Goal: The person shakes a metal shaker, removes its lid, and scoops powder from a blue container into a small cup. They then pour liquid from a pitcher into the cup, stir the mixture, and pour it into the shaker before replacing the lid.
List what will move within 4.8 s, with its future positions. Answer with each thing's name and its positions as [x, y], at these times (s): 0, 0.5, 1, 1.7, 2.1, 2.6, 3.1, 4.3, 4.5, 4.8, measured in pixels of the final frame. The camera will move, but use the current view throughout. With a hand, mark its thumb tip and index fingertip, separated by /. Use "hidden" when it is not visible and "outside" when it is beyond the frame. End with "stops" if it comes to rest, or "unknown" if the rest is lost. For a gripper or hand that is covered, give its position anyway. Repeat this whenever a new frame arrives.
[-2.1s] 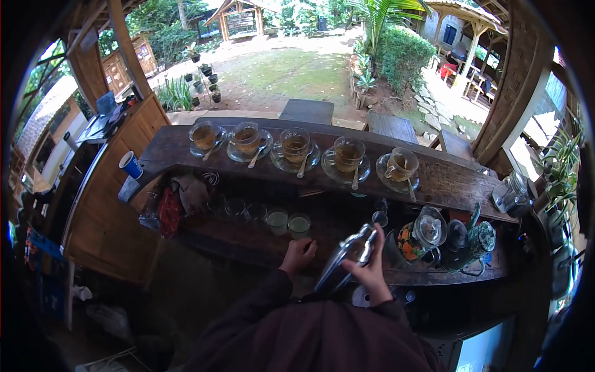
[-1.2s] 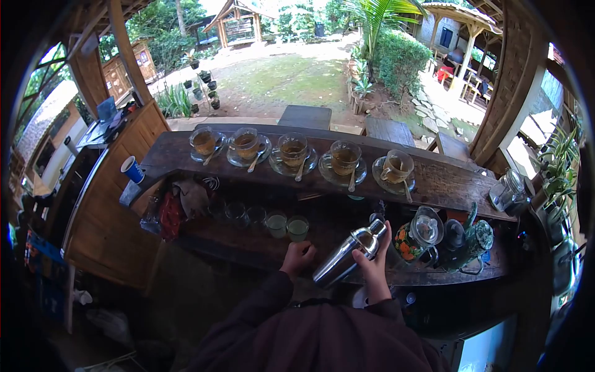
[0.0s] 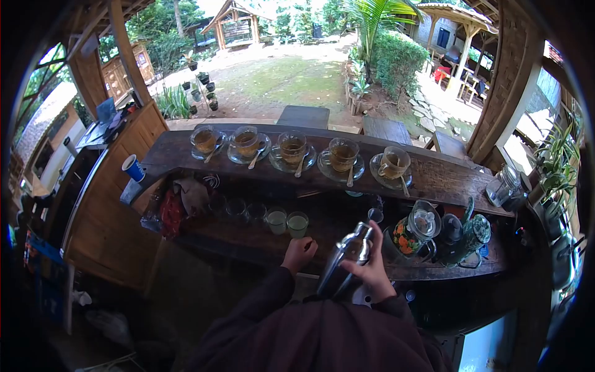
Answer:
stainless steel cocktail shaker: [345, 262] [348, 259] [345, 263] [360, 255] [360, 252] [361, 257] [365, 254] [343, 273] [347, 270] [350, 271]
small steel shaker cap: [363, 231] [374, 230] [373, 235] [396, 225] [395, 224] [395, 228] [398, 226] [365, 240] [372, 237] [375, 238]
right hand: [345, 265]/[372, 221] [351, 260]/[384, 222] [349, 266]/[382, 227] [372, 257]/[408, 219] [371, 254]/[407, 219] [375, 257]/[404, 224] [373, 254]/[411, 221] [348, 273]/[373, 231] [354, 267]/[384, 228] [358, 267]/[385, 230]

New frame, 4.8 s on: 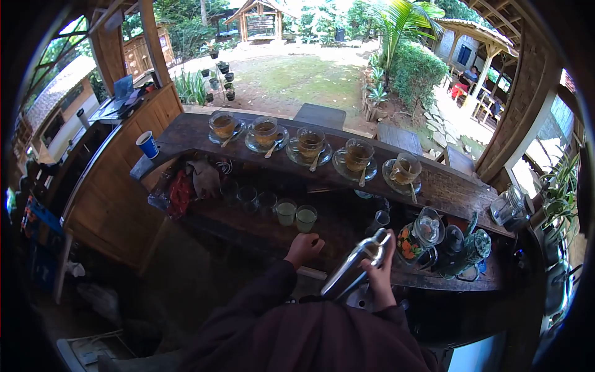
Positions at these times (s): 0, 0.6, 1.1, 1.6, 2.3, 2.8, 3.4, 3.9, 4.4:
stainless steel cocktail shaker: [354, 267] [343, 275] [346, 271] [344, 275] [365, 259] [357, 265] [371, 248] [364, 251] [365, 252]
small steel shaker cap: [382, 237] [367, 246] [373, 242] [368, 245] [394, 231] [386, 238] [404, 224] [394, 226] [396, 226]
right hand: [363, 263]/[391, 231] [348, 270]/[378, 237] [353, 265]/[382, 236] [350, 269]/[377, 239] [376, 256]/[405, 227] [367, 259]/[397, 233] [384, 241]/[419, 222] [377, 244]/[401, 222] [376, 244]/[403, 223]

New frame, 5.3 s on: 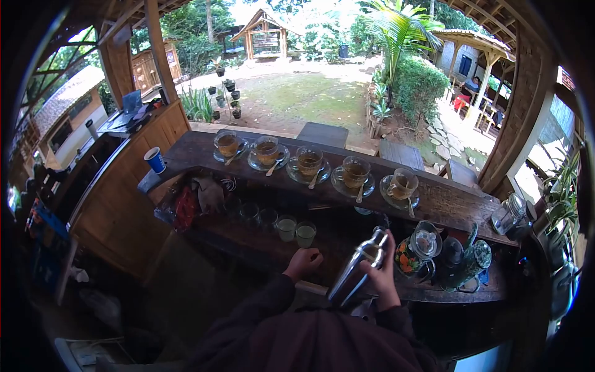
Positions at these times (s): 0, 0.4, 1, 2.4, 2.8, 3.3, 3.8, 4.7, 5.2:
stainless steel cocktail shaker: [356, 271] [343, 282] [343, 277] [339, 280] [348, 271] [344, 269] [346, 263] [350, 266] [355, 262]
small steel shaker cap: [379, 238] [355, 254] [363, 246] [351, 251] [373, 241] [368, 238] [371, 235] [378, 238] [383, 236]
right hand: [362, 265]/[390, 231] [342, 281]/[364, 244] [345, 271]/[372, 239] [339, 279]/[360, 243] [354, 265]/[383, 236] [350, 263]/[378, 233] [350, 256]/[382, 230] [357, 260]/[387, 234] [364, 255]/[393, 233]

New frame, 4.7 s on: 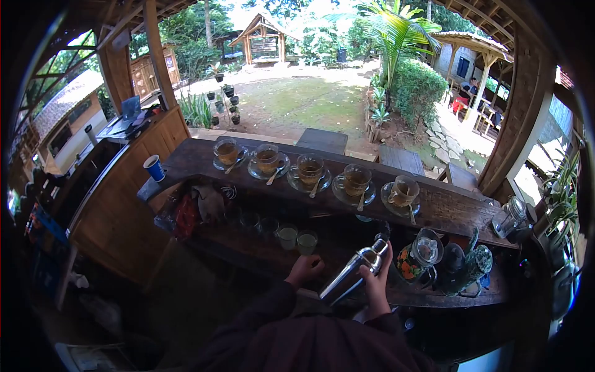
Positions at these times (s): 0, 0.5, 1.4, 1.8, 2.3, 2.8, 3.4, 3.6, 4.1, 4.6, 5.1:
stainless steel cocktail shaker: [352, 274] [357, 271] [334, 290] [338, 291] [342, 289] [340, 287] [341, 290] [353, 279] [347, 282] [344, 286] [340, 287]
small steel shaker cap: [380, 246] [384, 245] [355, 261] [352, 262] [357, 261] [360, 257] [352, 262] [377, 248] [370, 251] [364, 255] [359, 258]
right hand: [359, 269]/[389, 242] [366, 264]/[395, 241] [338, 284]/[362, 256] [342, 286]/[362, 255] [344, 286]/[365, 254] [347, 282]/[371, 250] [341, 289]/[360, 253] [362, 271]/[386, 243] [355, 274]/[380, 245] [349, 279]/[372, 249] [344, 282]/[364, 251]

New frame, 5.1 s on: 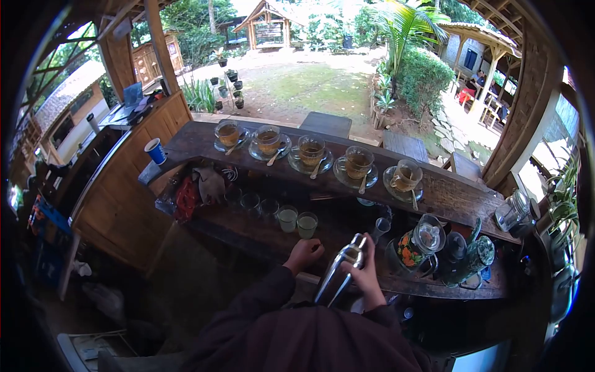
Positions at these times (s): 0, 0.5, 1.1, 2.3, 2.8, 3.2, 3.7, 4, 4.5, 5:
stainless steel cocktail shaker: [339, 272] [332, 274] [338, 275] [322, 272] [322, 289] [324, 285] [295, 258] [274, 234] [272, 223] [270, 227]
small steel shaker cap: [359, 242] [345, 245] [353, 244] [332, 264] [340, 240] [342, 249] stops
left hand: [322, 248]/[318, 249] [323, 247]/[317, 249] [324, 248]/[317, 251] [325, 296]/[321, 250] [322, 310]/[318, 270] [330, 305]/[315, 265] [303, 280]/[286, 237] [268, 253]/[264, 218] [263, 247]/[262, 218] [254, 246]/[259, 226]
right hand: [343, 266]/[364, 235] [331, 273]/[355, 236] [340, 273]/[362, 237] [324, 275]/[332, 258] [339, 248]/[343, 233] [339, 253]/[343, 236] [305, 287]/[306, 234] [275, 263]/[291, 220] [261, 247]/[290, 211] [261, 243]/[286, 211]

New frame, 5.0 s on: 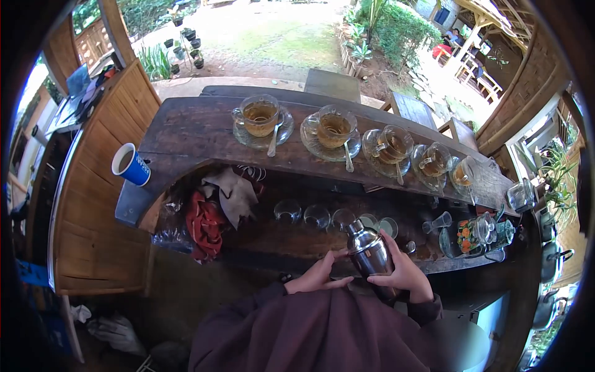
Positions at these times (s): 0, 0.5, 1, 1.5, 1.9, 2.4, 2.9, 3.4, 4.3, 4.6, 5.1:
stainless steel cocktail shaker: [371, 257] [374, 257] [376, 254] [376, 252] [376, 250] [376, 248] [378, 247] [379, 243] [362, 255] [352, 264] [394, 268]
left hand: [350, 280]/[345, 253] [352, 281]/[347, 254] [354, 277]/[349, 252] [353, 275]/[350, 252] [347, 268]/[350, 253] [348, 268]/[351, 254] [349, 269]/[352, 257] [349, 269]/[351, 256] [350, 272]/[344, 239] [352, 291]/[348, 240] [392, 292]/[395, 246]
right hand: [371, 281]/[383, 231] [375, 278]/[383, 229] [378, 273]/[384, 223] [378, 270]/[382, 220] [377, 267]/[381, 218] [376, 265]/[379, 217] [375, 264]/[378, 215] [374, 260]/[374, 212] [345, 282]/[382, 236] [349, 295]/[370, 243] [409, 248]/[420, 237]

